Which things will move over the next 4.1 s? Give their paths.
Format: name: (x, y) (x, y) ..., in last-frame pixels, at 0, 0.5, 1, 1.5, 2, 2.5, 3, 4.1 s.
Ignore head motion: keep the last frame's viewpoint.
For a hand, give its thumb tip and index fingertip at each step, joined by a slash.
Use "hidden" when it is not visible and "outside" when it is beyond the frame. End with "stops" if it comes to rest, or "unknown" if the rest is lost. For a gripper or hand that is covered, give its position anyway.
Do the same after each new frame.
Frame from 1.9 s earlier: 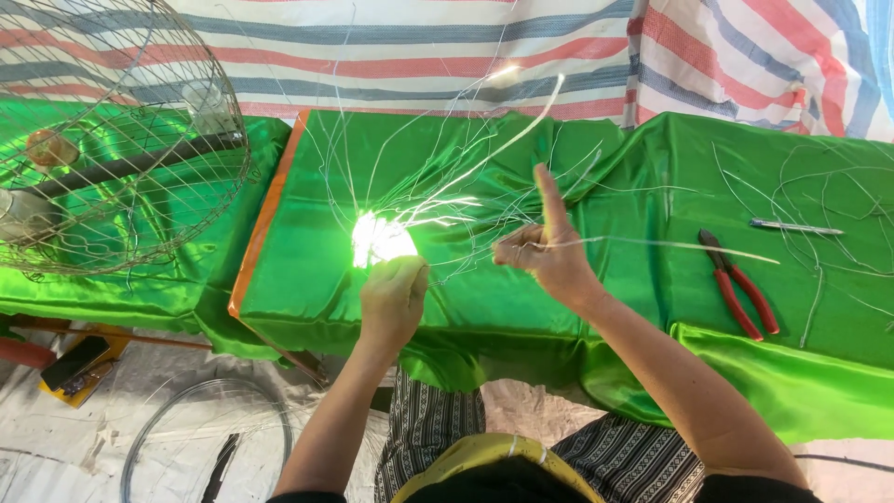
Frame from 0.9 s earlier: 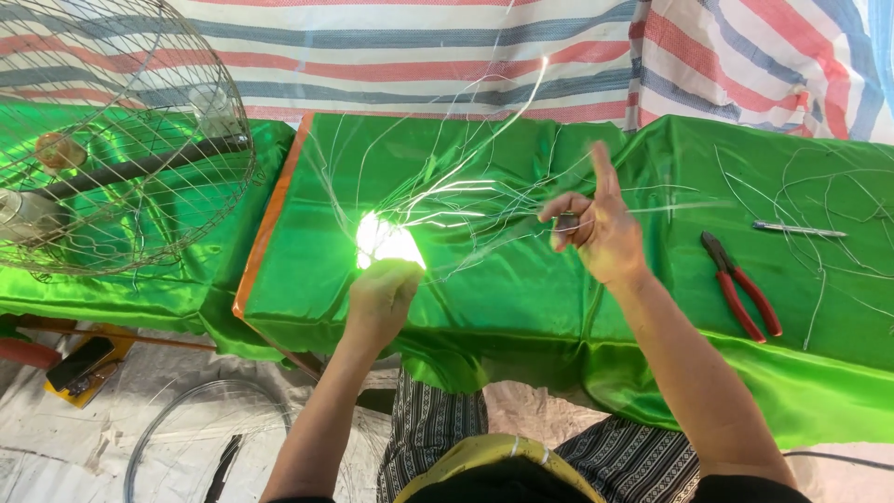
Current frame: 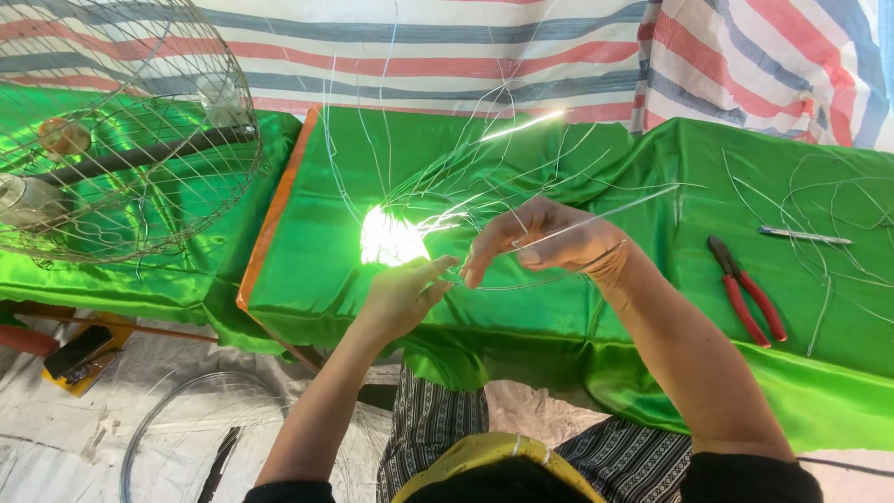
left hand: (450, 282)/(455, 258) (441, 284)/(450, 256) (453, 282)/(457, 268) (443, 270)/(447, 262) (440, 261)/(447, 259) stops
right hand: (524, 264)/(468, 266) (491, 257)/(443, 271) (502, 203)/(457, 213) (535, 188)/(530, 175) (512, 237)/(497, 248) (516, 219)/(510, 238) (508, 214)/(519, 244) (444, 246)/(430, 245)

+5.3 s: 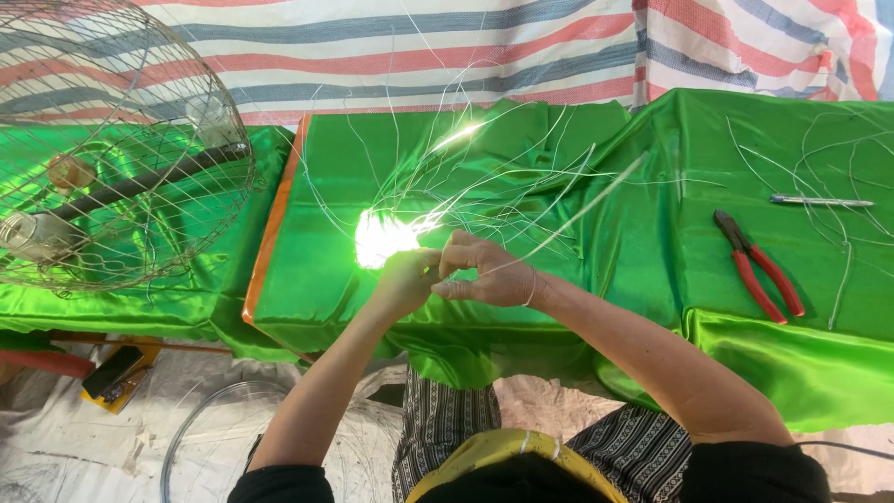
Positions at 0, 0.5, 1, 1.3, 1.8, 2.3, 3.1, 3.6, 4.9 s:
left hand: (446, 266)/(454, 258) (443, 261)/(453, 252) (455, 260)/(462, 254) (455, 259)/(462, 253) (454, 271)/(467, 256) (462, 265)/(462, 259) (468, 274)/(470, 268) (458, 266)/(463, 266) (454, 271)/(452, 262)
right hand: (432, 292)/(440, 280) (471, 298)/(460, 285) (516, 265)/(526, 231) (517, 273)/(502, 223) (512, 269)/(492, 238) (499, 272)/(474, 248) (494, 275)/(460, 232) (492, 274)/(494, 280) (465, 214)/(474, 234)

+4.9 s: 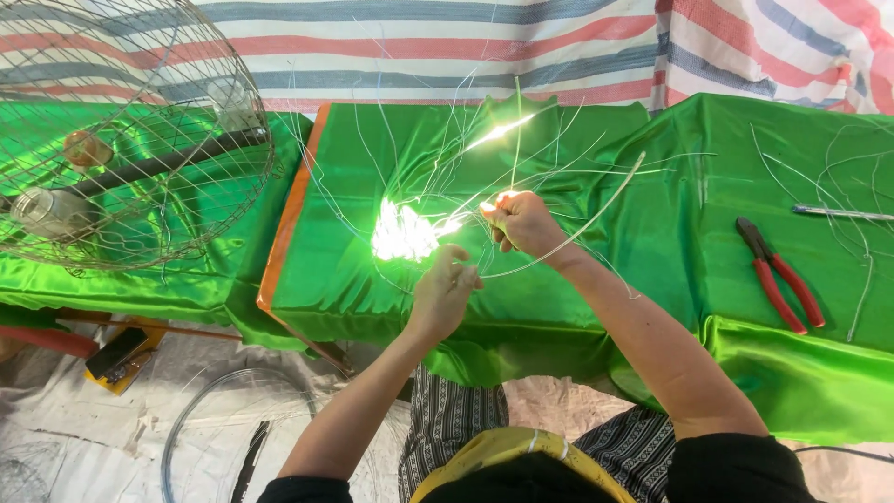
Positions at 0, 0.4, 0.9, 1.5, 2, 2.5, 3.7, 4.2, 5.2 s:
left hand: (474, 267)/(471, 257) (480, 278)/(481, 268) (464, 286)/(461, 252) (454, 267)/(457, 250) (459, 246)/(460, 239) (457, 299)/(457, 294) (480, 272)/(487, 265) (481, 274)/(485, 266) (472, 260)/(491, 280)
right hand: (486, 210)/(493, 230) (478, 207)/(481, 221) (505, 201)/(506, 217) (514, 193)/(508, 218) (498, 252)/(495, 244) (494, 279)/(498, 272) (493, 283)/(486, 272) (484, 285)/(481, 275) (493, 274)/(484, 270)

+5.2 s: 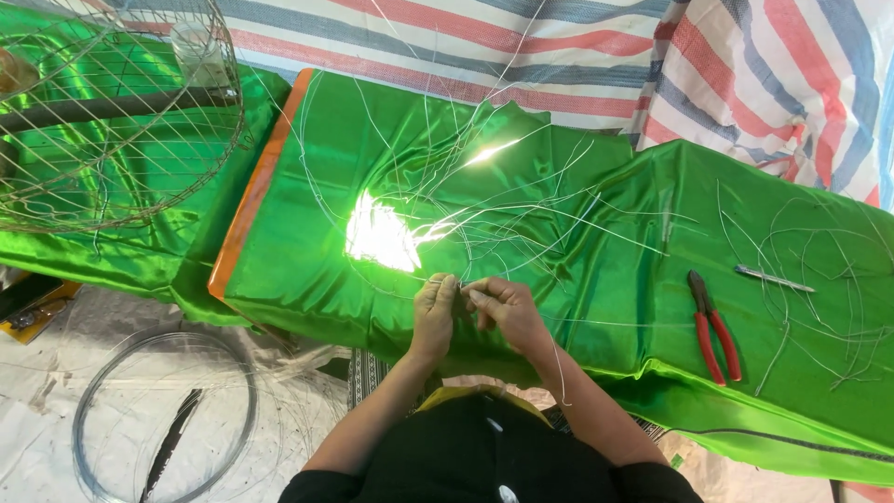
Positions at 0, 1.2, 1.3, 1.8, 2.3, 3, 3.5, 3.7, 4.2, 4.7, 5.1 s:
silver wire ring frame with radiating strands: (426, 225) (432, 223) (433, 225) (434, 223) (441, 220) stops
left hand: (455, 276)/(471, 297) (454, 272)/(463, 297) (453, 273)/(462, 297) (457, 275)/(463, 289) (452, 270)/(463, 286) (452, 270)/(461, 278) (443, 268)/(464, 272) (446, 270)/(463, 275) stops
right hand: (474, 293)/(465, 286) (481, 310)/(465, 297) (482, 313)/(466, 298) (483, 313)/(466, 292) (495, 300)/(488, 291) (476, 278)/(477, 277) (480, 268)/(482, 269) (482, 267)/(483, 271) (480, 276)/(480, 276) (481, 286)/(482, 294) (482, 262)/(482, 275)

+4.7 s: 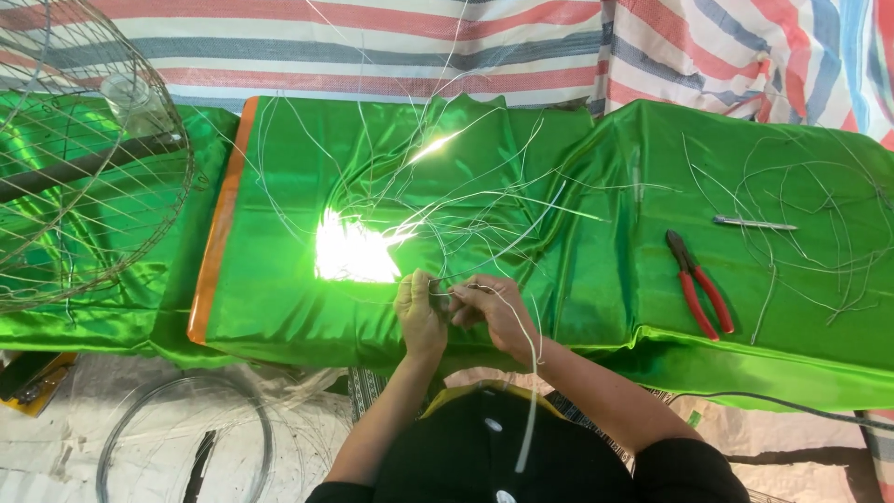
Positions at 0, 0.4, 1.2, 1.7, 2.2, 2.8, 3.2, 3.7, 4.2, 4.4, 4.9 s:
left hand: (418, 273)/(434, 283) (422, 275)/(439, 286) (428, 277)/(440, 282) (424, 277)/(443, 279) (424, 273)/(442, 274) (428, 272)/(444, 275) (434, 273)/(451, 277) (427, 273)/(447, 280) (427, 276)/(446, 275) (454, 288)/(450, 261) (438, 282)/(460, 271)
right hand: (454, 289)/(456, 297) (450, 265)/(452, 278) (450, 229)/(445, 240) (447, 208)/(444, 219) (452, 218)/(445, 223) (450, 288)/(439, 283) (459, 273)/(455, 278) (443, 276)/(445, 265) (516, 260)/(500, 250) (511, 251)/(499, 245) (490, 251)/(495, 230)

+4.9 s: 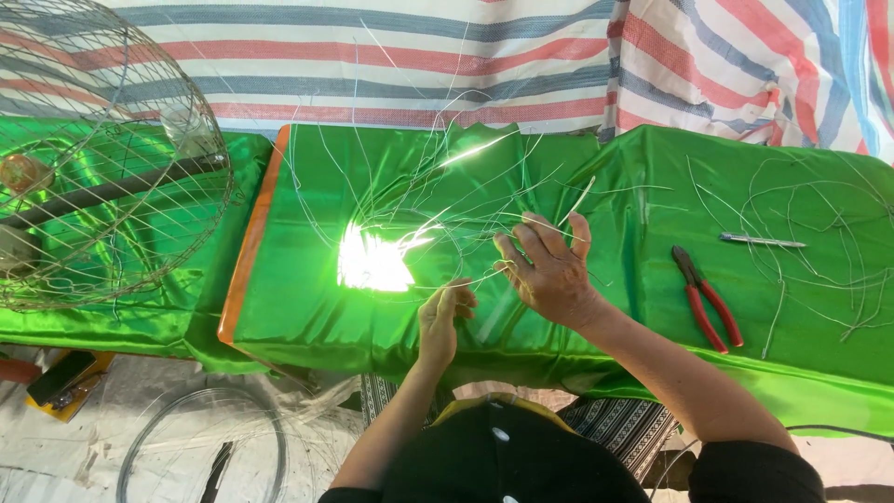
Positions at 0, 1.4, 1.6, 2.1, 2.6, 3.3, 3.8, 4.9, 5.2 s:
left hand: (448, 289)/(470, 281) (439, 291)/(457, 281) (437, 289)/(460, 291) (430, 286)/(456, 285) (430, 283)/(457, 283) (437, 282)/(448, 278) (434, 281)/(448, 280) (440, 282)/(444, 282) (445, 282)/(454, 282)
right hand: (496, 258)/(501, 239) (502, 286)/(483, 280) (505, 243)/(501, 257) (558, 202)/(546, 181) (632, 178)/(576, 172) (525, 237)/(529, 219) (521, 238)/(517, 234) (501, 231)/(496, 243) (476, 208)/(473, 226)

